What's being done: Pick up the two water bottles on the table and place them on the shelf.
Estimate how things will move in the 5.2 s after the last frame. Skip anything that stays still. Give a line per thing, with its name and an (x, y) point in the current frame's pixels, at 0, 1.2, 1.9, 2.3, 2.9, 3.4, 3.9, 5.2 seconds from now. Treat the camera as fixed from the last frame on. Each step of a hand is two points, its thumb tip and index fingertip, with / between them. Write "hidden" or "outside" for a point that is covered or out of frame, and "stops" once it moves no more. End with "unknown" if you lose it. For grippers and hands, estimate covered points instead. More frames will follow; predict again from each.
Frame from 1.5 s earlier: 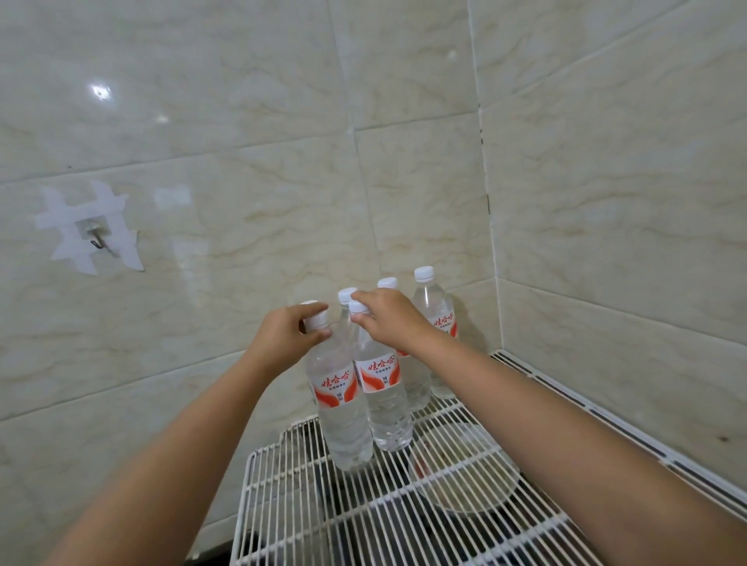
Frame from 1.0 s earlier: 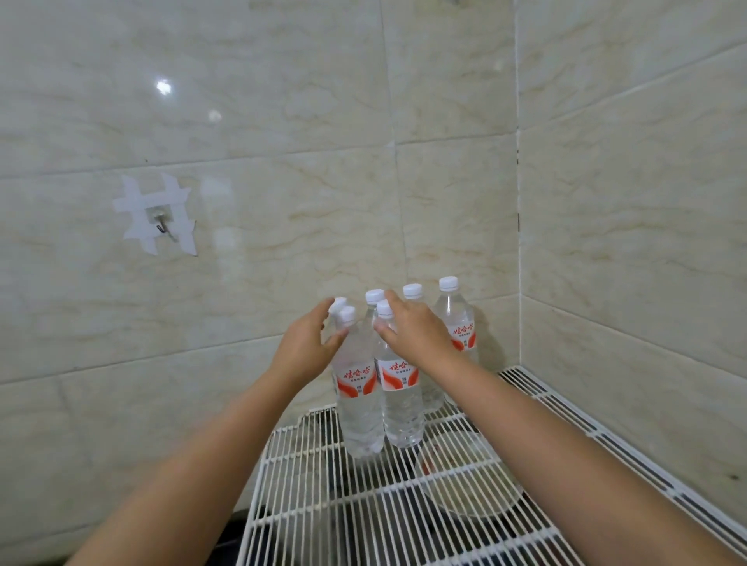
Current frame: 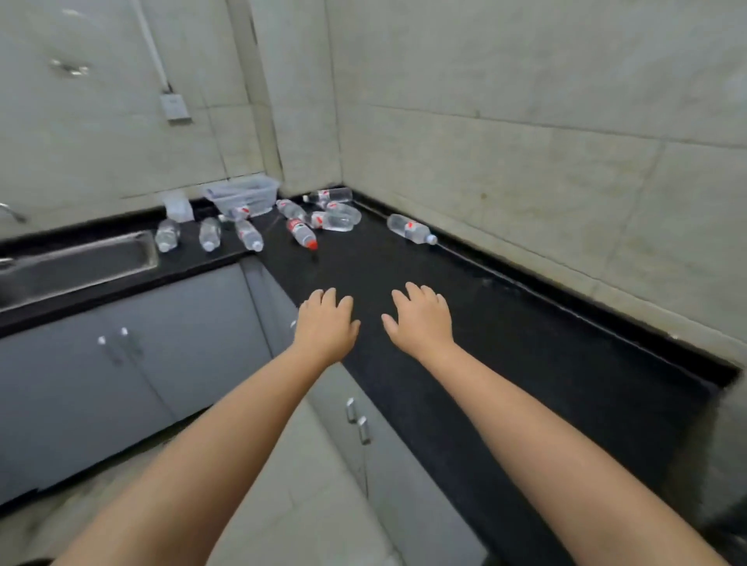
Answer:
white-capped water bottle: (168, 235) (168, 235) (168, 235) (166, 236) (165, 231) (157, 208) (238, 208) (670, 293)
white-capped water bottle: (210, 233) (210, 233) (210, 233) (207, 238) (204, 236) (195, 201) (265, 222) outside
left hand: (355, 317)/(343, 296) (178, 256)/(172, 253) (159, 234)/(168, 226) (159, 237)/(181, 236) (175, 228)/(179, 233) (166, 215)/(158, 205) (236, 210)/(240, 198) (693, 317)/(715, 270)
right hand: (384, 314)/(396, 291) (228, 246)/(236, 243) (211, 235)/(194, 231) (220, 242)/(202, 240) (204, 246)/(199, 234) (183, 203)/(194, 195) (250, 237)/(266, 223) outside

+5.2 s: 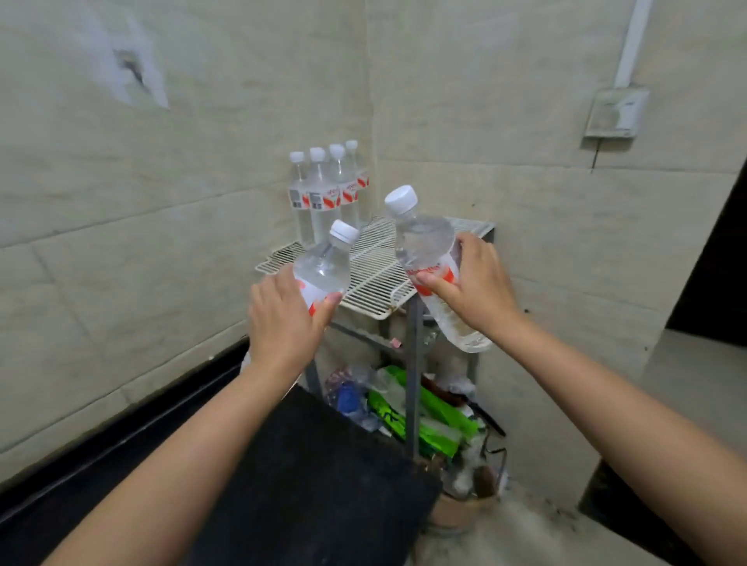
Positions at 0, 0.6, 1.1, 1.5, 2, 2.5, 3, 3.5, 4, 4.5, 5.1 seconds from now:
white-capped water bottle: (303, 298) (393, 176) (391, 181) (380, 194) (383, 199) (383, 199) (380, 203) (388, 191) (368, 190) stops
white-capped water bottle: (439, 274) (457, 162) (417, 174) (408, 186) (412, 189) (423, 185) (426, 186) (419, 186) (387, 179) (385, 182) hidden
left hand: (339, 292)/(289, 272) (425, 162)/(370, 167) (413, 154)/(361, 168) (395, 170)/(359, 179) (373, 157)/(367, 147) (379, 157)/(375, 151) (381, 151)/(364, 145) (389, 147)/(377, 139) (366, 149)/(355, 148) (363, 138)/(358, 120) (313, 296)/(285, 314)
right hand: (414, 272)/(448, 246) (451, 153)/(453, 147) (422, 151)/(406, 170) (407, 176)/(403, 166) (400, 150)/(393, 150) (407, 154)/(417, 153) (404, 151)/(416, 147) (406, 149)/(395, 137) (375, 146)/(368, 138) (372, 147)/(364, 139) (329, 254)/(308, 251)

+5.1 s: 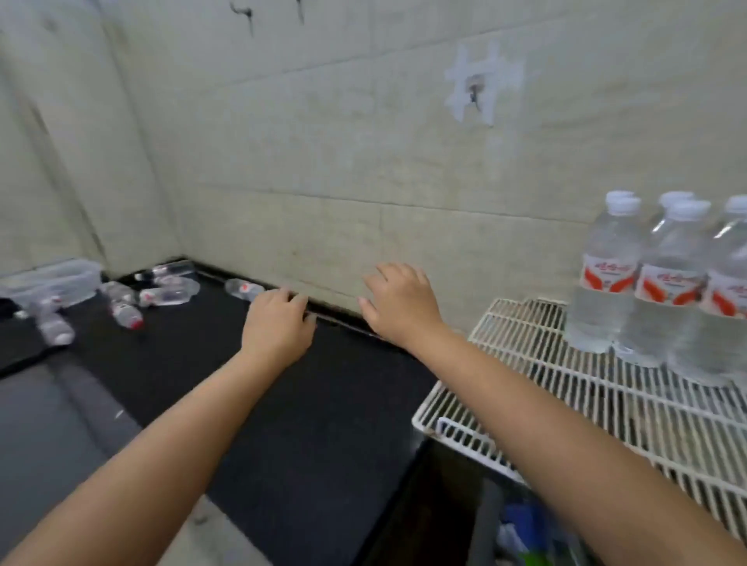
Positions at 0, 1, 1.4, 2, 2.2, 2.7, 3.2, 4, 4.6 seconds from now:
white-capped water bottle: (53, 327) (53, 327) (53, 327) (44, 333) (51, 339) (26, 338) (39, 338) (40, 345) (77, 321)
red-capped water bottle: (125, 313) (125, 313) (125, 313) (121, 319) (132, 325) (118, 336) (127, 340) (111, 345) (105, 336)
left hand: (311, 321)/(298, 316) outside outside (45, 317)/(40, 314) (57, 319)/(48, 315) (36, 324)/(61, 314) (35, 335)/(60, 326) (52, 325)/(43, 318) (64, 326)/(77, 304)
right hand: (364, 306)/(372, 294) (32, 399)/(53, 387) (71, 342)/(87, 335) (87, 312)/(106, 304) (97, 316)/(119, 304) (94, 330)/(90, 329) (98, 328)/(116, 312) (78, 332)/(100, 315) (77, 312)/(109, 294)

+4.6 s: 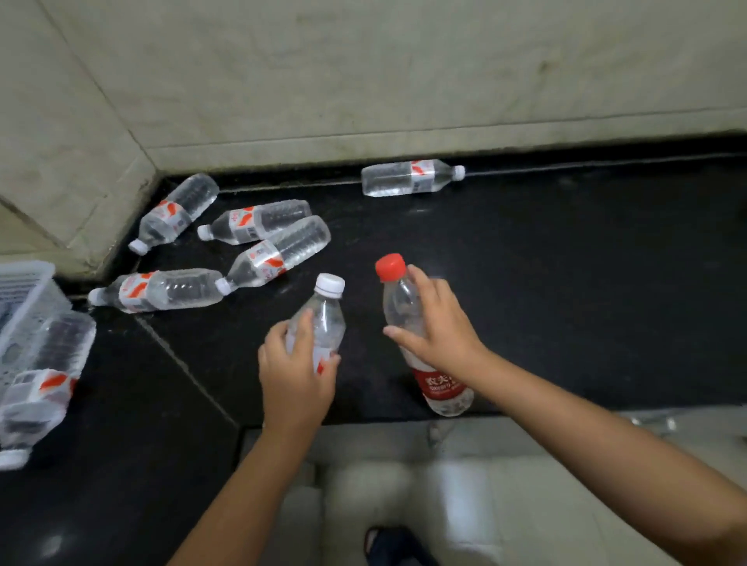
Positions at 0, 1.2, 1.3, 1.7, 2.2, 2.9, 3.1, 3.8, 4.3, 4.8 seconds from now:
white-capped water bottle: (310, 350) outside outside outside outside outside outside outside outside outside
red-capped water bottle: (423, 336) outside outside outside outside outside outside outside outside outside

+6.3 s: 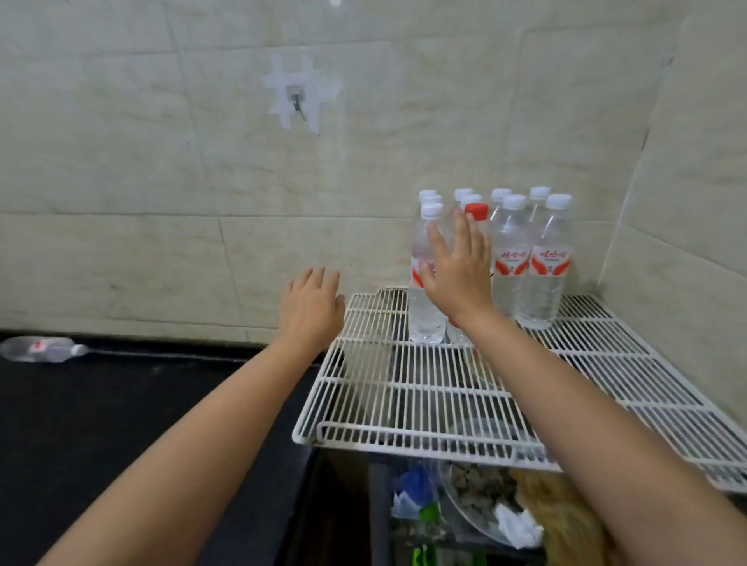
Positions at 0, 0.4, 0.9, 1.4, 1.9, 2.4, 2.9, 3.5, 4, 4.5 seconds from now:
left hand: (340, 291)/(331, 266) (22, 461)/(23, 418) outside outside outside outside outside outside outside outside
right hand: (427, 262)/(434, 236) (91, 447)/(128, 425) outside outside outside outside outside outside outside outside

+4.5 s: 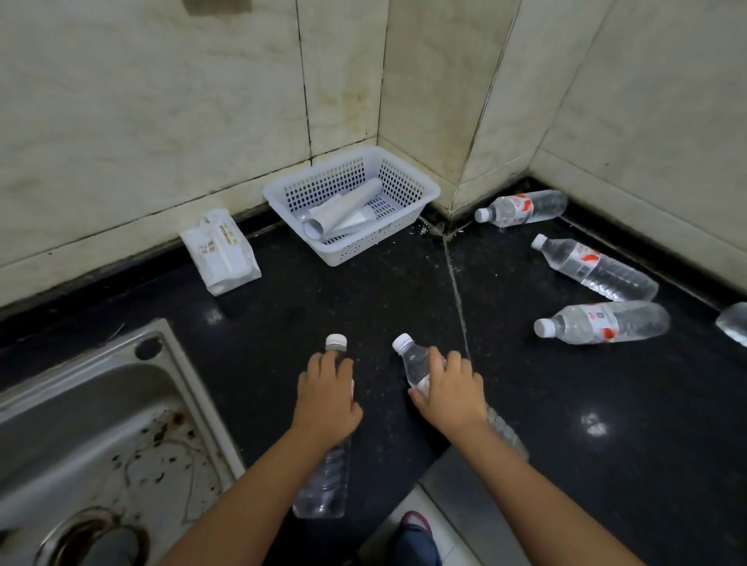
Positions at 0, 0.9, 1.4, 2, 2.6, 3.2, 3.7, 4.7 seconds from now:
white-capped water bottle: (327, 427) (399, 453) hidden hidden hidden hidden hidden hidden
white-capped water bottle: (459, 399) (518, 483) hidden hidden hidden hidden hidden hidden
left hand: (358, 400)/(346, 356) (431, 460)/(429, 402) unknown
right hand: (408, 417)/(436, 372) (500, 449)/(548, 416) unknown

